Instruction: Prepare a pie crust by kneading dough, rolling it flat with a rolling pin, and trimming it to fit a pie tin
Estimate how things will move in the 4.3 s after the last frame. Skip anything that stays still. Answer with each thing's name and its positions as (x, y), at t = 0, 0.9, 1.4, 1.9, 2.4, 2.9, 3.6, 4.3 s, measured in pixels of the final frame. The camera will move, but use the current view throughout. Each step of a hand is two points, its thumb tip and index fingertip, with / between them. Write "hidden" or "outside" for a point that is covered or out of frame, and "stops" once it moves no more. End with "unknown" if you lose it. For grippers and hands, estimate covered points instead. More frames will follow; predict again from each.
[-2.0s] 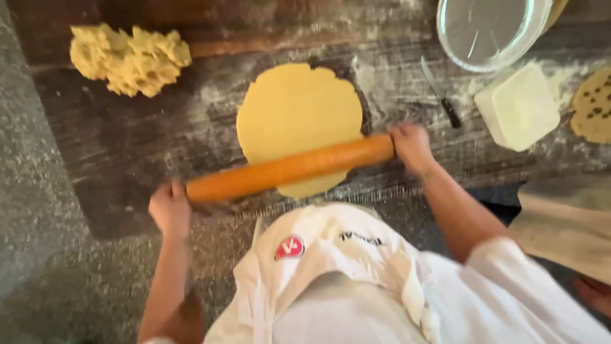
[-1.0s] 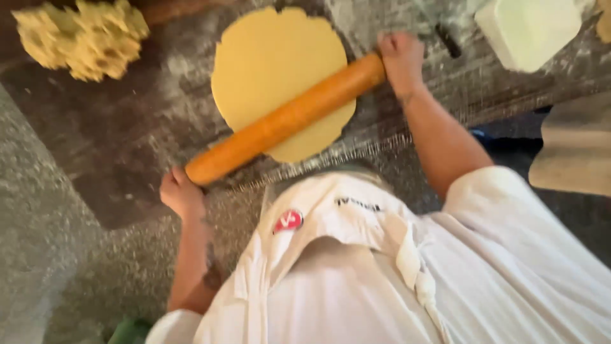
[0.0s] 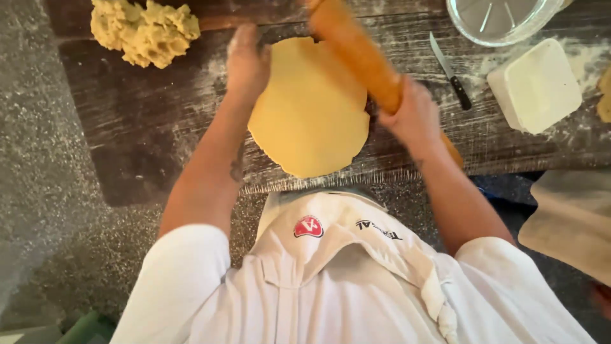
wooden rolling pin: (380, 78) (410, 80) (302, 108) (302, 97) (302, 125) (308, 162) (604, 127) (589, 112)
round sheet of pie dough: (308, 107) (281, 123) (304, 109) (304, 109) (304, 109) (304, 109) (304, 109) (312, 109)
left hand: (266, 50)/(252, 27) (245, 139)/(247, 137) (166, 125)/(178, 125) (173, 90)/(180, 104) (181, 129)/(186, 144) (197, 152)/(201, 161) (345, 141)/(340, 102) (266, 93)/(254, 73)
right hand: (382, 115)/(400, 87) (401, 102)/(420, 78) (310, 128)/(301, 94) (421, 61)/(420, 79) (412, 87)/(416, 109) (409, 142)/(416, 152) (553, 148)/(597, 142) (539, 115)/(542, 107)

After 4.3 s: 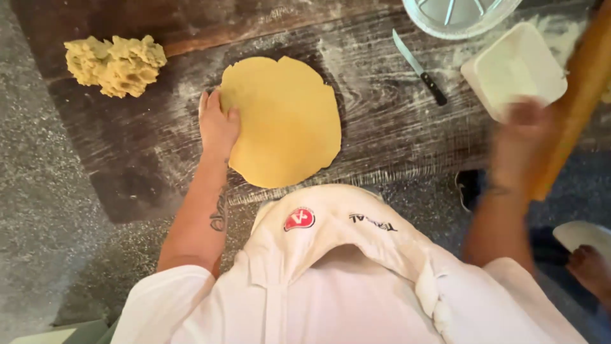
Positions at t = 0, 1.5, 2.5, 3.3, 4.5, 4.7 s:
round sheet of pie dough: (280, 120) (235, 104) (188, 110) (281, 124) (294, 107) (293, 109)
round foil pie tin: (458, 6) (458, 6) outside hidden hidden hidden
left hand: (232, 110)/(219, 91) (238, 47)/(259, 30) (205, 62)/(201, 44) (314, 136)/(317, 110) (255, 136)/(256, 134) (255, 140)/(254, 138)
right hand: (509, 110)/(512, 102) (321, 70)/(324, 44) (540, 25)/(590, 11) (338, 109)/(327, 97) (338, 136)/(347, 129) (335, 139)/(347, 130)

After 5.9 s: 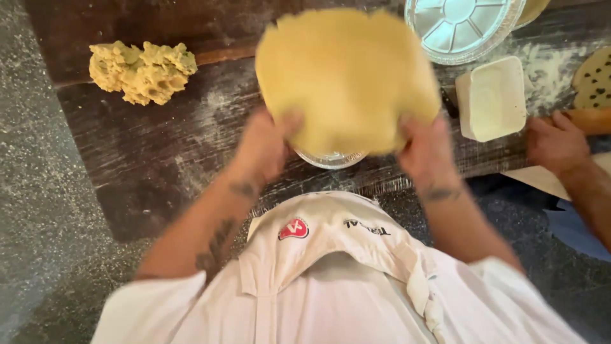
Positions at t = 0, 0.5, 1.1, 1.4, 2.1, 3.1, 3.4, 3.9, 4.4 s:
round sheet of pie dough: (346, 81) (338, 123) (323, 139) (325, 132) (324, 135) (314, 119) (313, 116) (303, 134) (299, 124)
left hand: (299, 115)/(293, 106) (289, 123)/(283, 113) (300, 78)/(315, 85) (310, 59)/(328, 82) (302, 51)/(319, 70) (281, 59)/(297, 65) (248, 56)/(287, 63) (251, 56)/(287, 62) (237, 67)/(269, 62)
right hand: (398, 113)/(407, 98) (340, 146)/(358, 116) (292, 158)/(292, 122) (294, 155)/(297, 120) (295, 146)/(296, 113) (285, 141)/(285, 107) (279, 134)/(290, 97) (287, 146)/(290, 109) (429, 109)/(435, 97)

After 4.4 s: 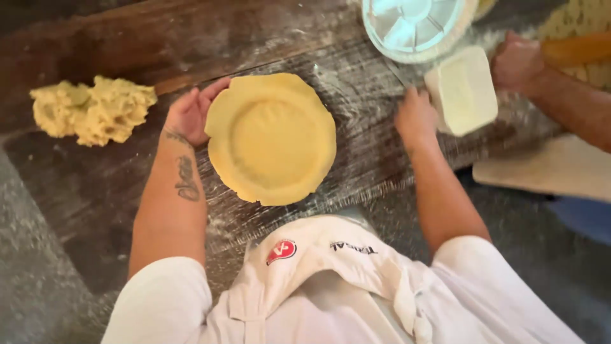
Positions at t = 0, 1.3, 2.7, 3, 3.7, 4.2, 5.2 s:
round sheet of pie dough: (270, 139) (259, 124) (248, 134) (248, 136) (253, 134) (257, 131) (256, 127)
black-handled knife: (405, 88) (357, 203) (203, 217) (206, 221) (221, 221) (228, 210) (246, 202)
left hand: (195, 89)/(229, 79) (232, 163)/(233, 158) (229, 178)/(228, 172) (229, 180)/(229, 173) (232, 183)/(228, 173) (282, 153)/(276, 113) (282, 152)/(276, 111)
right hand: (399, 104)/(404, 91) (367, 189)/(364, 187) (230, 190)/(228, 187) (236, 196)/(232, 193) (252, 198)/(244, 195) (251, 190)/(249, 191) (265, 186)/(263, 184)

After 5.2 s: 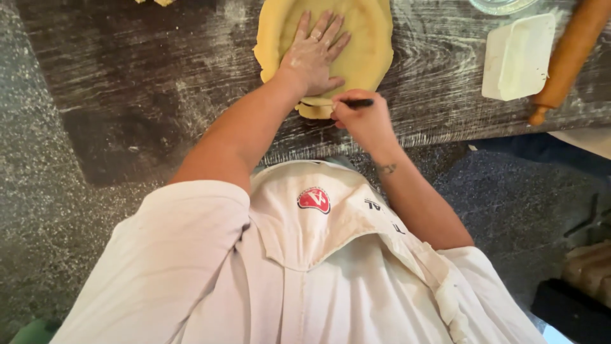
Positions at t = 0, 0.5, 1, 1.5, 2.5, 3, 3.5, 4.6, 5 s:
black-handled knife: (340, 103) (350, 102) (360, 110) (362, 106) (368, 104) (370, 102) (371, 98) (371, 115) (378, 108)
left hand: (346, 78)/(351, 31) (354, 91)/(352, 44) (343, 101)/(349, 52) (343, 101)/(350, 49) (338, 102)/(343, 55) (340, 100)/(345, 51) (342, 103)/(347, 53) (340, 108)/(346, 59) (342, 108)/(349, 58)
right hand: (337, 103)/(332, 102) (345, 100)/(345, 101) (352, 106)/(354, 104) (358, 104)/(360, 104) (360, 109)/(361, 102) (361, 105)/(362, 98) (366, 103)/(364, 97) (366, 117)/(365, 111) (374, 108)/(371, 106)

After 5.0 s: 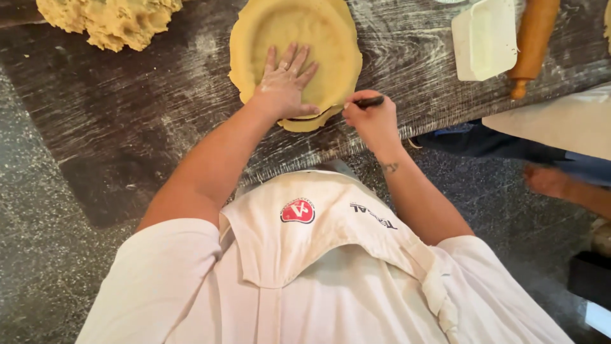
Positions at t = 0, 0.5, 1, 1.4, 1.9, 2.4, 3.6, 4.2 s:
round sheet of pie dough: (295, 56) (295, 59) (296, 55) (295, 53) (294, 51) (293, 53) (277, 61) (260, 69)
black-handled knife: (353, 104) (364, 87) (371, 75) (370, 78) (371, 79) (371, 67) (352, 45) (325, 40)
left hand: (320, 112)/(318, 62) (320, 113)/(319, 63) (321, 112)/(319, 62) (320, 112)/(318, 62) (338, 78)/(322, 39) (338, 81)/(323, 41) (318, 55)/(292, 24) (302, 95)/(301, 49)
right hand: (349, 105)/(346, 104) (358, 87)/(355, 86) (366, 74)/(362, 75) (367, 79)/(363, 79) (367, 80)/(361, 83) (373, 73)/(363, 73) (353, 48)/(342, 55) (330, 44)/(320, 53)

